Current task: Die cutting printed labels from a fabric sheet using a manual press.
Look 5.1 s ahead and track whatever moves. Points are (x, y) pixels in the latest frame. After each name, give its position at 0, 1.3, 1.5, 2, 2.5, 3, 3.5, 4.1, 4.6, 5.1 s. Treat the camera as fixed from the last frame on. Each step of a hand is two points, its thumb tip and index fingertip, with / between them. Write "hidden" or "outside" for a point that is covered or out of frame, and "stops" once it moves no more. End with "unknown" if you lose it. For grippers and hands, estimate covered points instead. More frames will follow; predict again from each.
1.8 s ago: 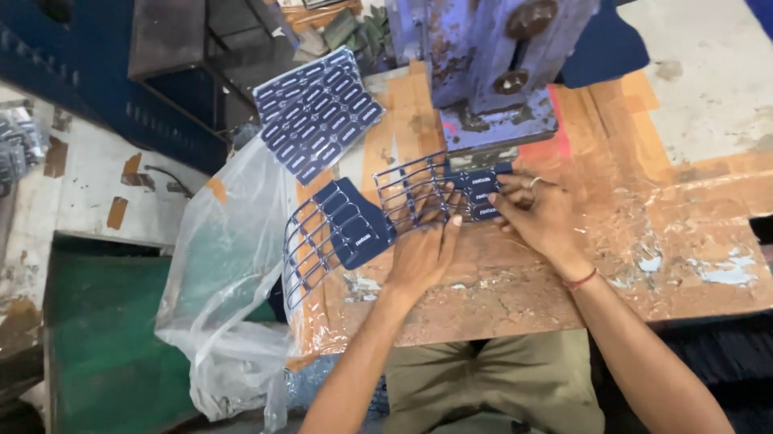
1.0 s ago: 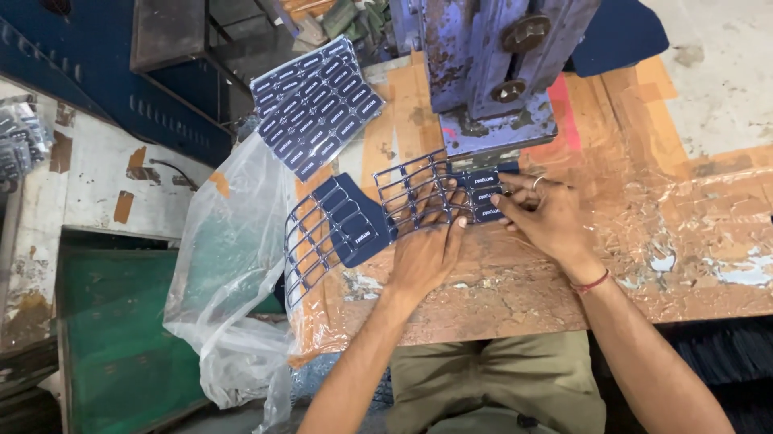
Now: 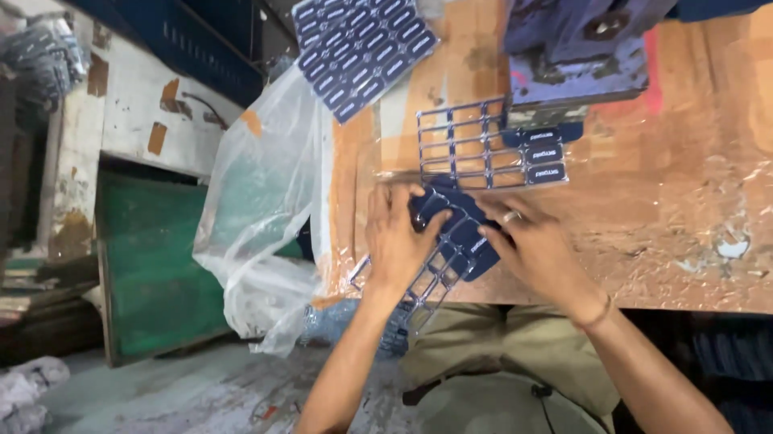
cut-out sheet grid with a few labels: (489, 145) (489, 145) (489, 145) (502, 164) (400, 243) (369, 239) stops
full navy printed label sheet: (367, 51) (367, 51) (367, 51) (367, 51) (367, 51) (367, 51) (370, 57) (577, 252) (644, 205) (595, 144)
navy fabric piece: (459, 229) (453, 226) (384, 222) (254, 198) stops
navy fabric piece: (556, 131) (556, 131) (556, 131) (562, 129) (399, 166) (377, 174) stops
navy fabric piece: hidden hidden hidden hidden (604, 179) (540, 133) (541, 132) (541, 132) (538, 133) (503, 126)
left hand: (447, 217)/(419, 190) (499, 261)/(489, 231) (427, 262)/(432, 244) (541, 136)/(497, 80) (402, 206)/(391, 204) (524, 193)/(514, 142) (424, 105)/(401, 61) (544, 301)/(565, 278) (518, 188)/(511, 147) (520, 192)/(508, 146)
right hand: (489, 232)/(487, 206) (418, 408)/(417, 401) (491, 352)/(484, 332) (724, 117)/(744, 84) (632, 248)/(644, 219) (545, 192)/(558, 144) (560, 247)/(567, 199) (622, 265)/(607, 241) (679, 217)/(679, 201) (642, 154)/(646, 144)

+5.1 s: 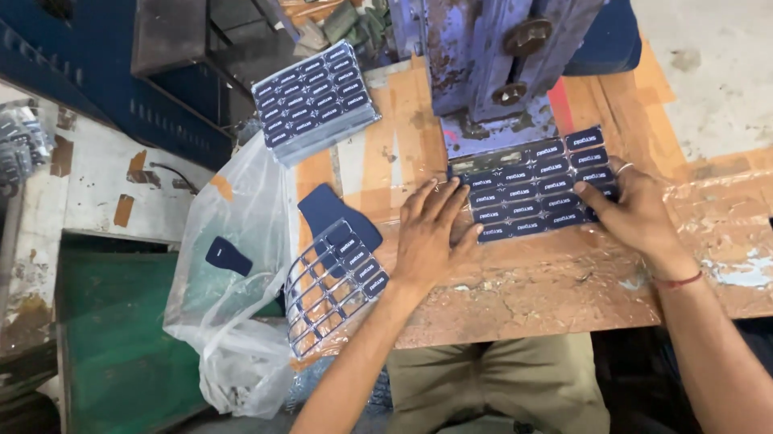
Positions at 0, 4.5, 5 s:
full navy printed label sheet: (534, 184) (504, 176) (504, 176)
navy fabric piece: (457, 172) (424, 173) (424, 173)
left hand: (479, 230)/(464, 189) (232, 344)/(226, 306) unknown
right hand: (580, 188)/(583, 178) (569, 221)/(566, 224) (622, 259)/(628, 254)

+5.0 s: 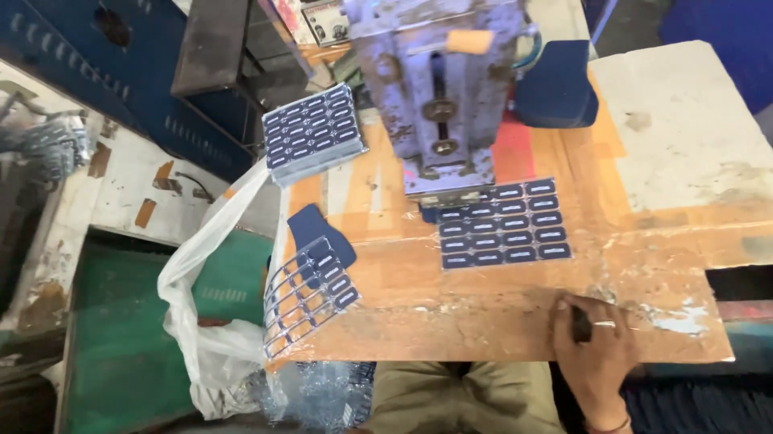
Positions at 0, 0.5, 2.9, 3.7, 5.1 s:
cut-out sheet grid with a few labels: (307, 297) (307, 297) (596, 308) (617, 308) (534, 315)
full navy printed label sheet: (502, 224) (502, 224) (502, 224) (394, 306) (339, 284)
navy fabric piece: (430, 213) (430, 213) (445, 221) (334, 255) (297, 243)
navy fabric piece: hidden hidden hidden (606, 89) (472, 214)
right hand: (564, 302)/(569, 298) (626, 322)/(634, 324) (670, 280)/(661, 278) (637, 139)/(639, 132) (568, 333)/(560, 303)

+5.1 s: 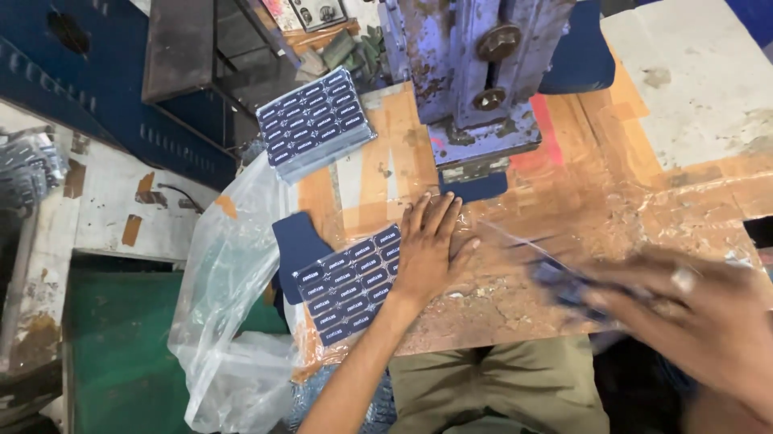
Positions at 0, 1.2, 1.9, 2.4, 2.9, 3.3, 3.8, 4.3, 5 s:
cut-out sheet grid with a few labels: (562, 280) (431, 201) (429, 198) (429, 197) (429, 197) (429, 197) (429, 197) (428, 192) (447, 215)
full navy printed label sheet: (356, 285) (356, 285) (356, 285) (344, 290) (386, 366) (465, 344) (548, 299) (627, 257) (686, 260)
navy fabric piece: (300, 250) (300, 250) (300, 250) (300, 250) (341, 328) (438, 252) (285, 302) hidden hidden
navy fabric piece: (475, 188) (495, 188) stops
left hand: (475, 244)/(455, 204) (465, 234)/(456, 201) (469, 231)/(455, 194) (431, 255)/(418, 225) (367, 340)/(360, 318) (445, 246)/(437, 248) (298, 295)/(296, 288) (430, 205)/(379, 160) (446, 186)/(439, 169)
right hand: (598, 292)/(584, 263) (492, 211)/(492, 191) (490, 204)/(493, 190) (514, 232)/(511, 217) (496, 331)/(498, 254) (504, 385)/(491, 384) unknown

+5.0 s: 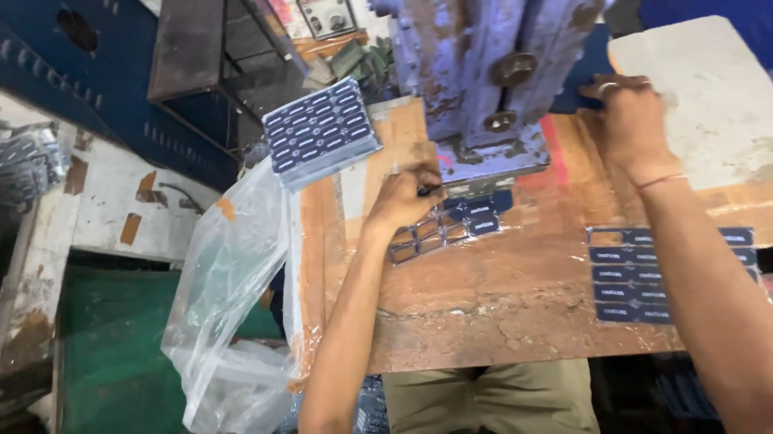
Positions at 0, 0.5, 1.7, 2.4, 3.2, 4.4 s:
cut-out sheet grid with a few labels: (444, 225) (348, 292) (331, 282) (331, 282) (331, 282) (399, 320)
full navy printed label sheet: (658, 275) (658, 275) hidden (515, 196) (527, 193) (477, 210)
navy fabric piece: (493, 201) (346, 230) (338, 229) (338, 229) (338, 229) (419, 254)
navy fabric piece: (586, 72) (525, 253) (478, 201) (447, 201) stops
left hand: (444, 197)/(438, 181) (332, 270)/(320, 260) (471, 247)/(460, 213) (471, 248)/(455, 210) (473, 252)/(460, 215) (422, 257)/(422, 252)
right hand: (583, 114)/(584, 93) (529, 352)/(535, 301) unknown

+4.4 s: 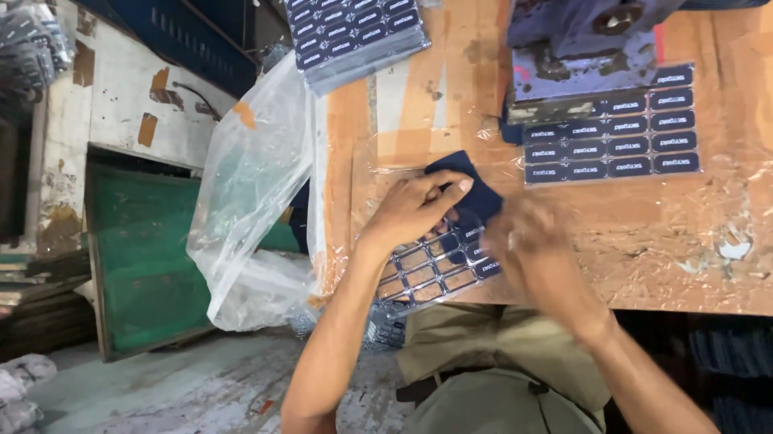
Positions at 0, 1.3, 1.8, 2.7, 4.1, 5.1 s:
cut-out sheet grid with a few labels: (437, 262) (689, 246) outside outside (512, 113) (500, 101)
full navy printed label sheet: (610, 135) (610, 135) (430, 222) (389, 213) stops
navy fabric piece: (511, 131) (487, 134) (349, 187) (333, 170) stops
navy fabric piece: hidden hidden outside (567, 114) (614, 91) (614, 91)
left hand: (469, 193)/(467, 185) (518, 138)/(497, 121) (364, 225)/(364, 225) (541, 181)/(525, 135) (543, 204)/(526, 158) (547, 190)/(524, 132)
right hand: (502, 264)/(492, 247) outside (742, 4)/outside (545, 181)/(564, 137) (586, 141)/(586, 120) (567, 129)/(570, 119)

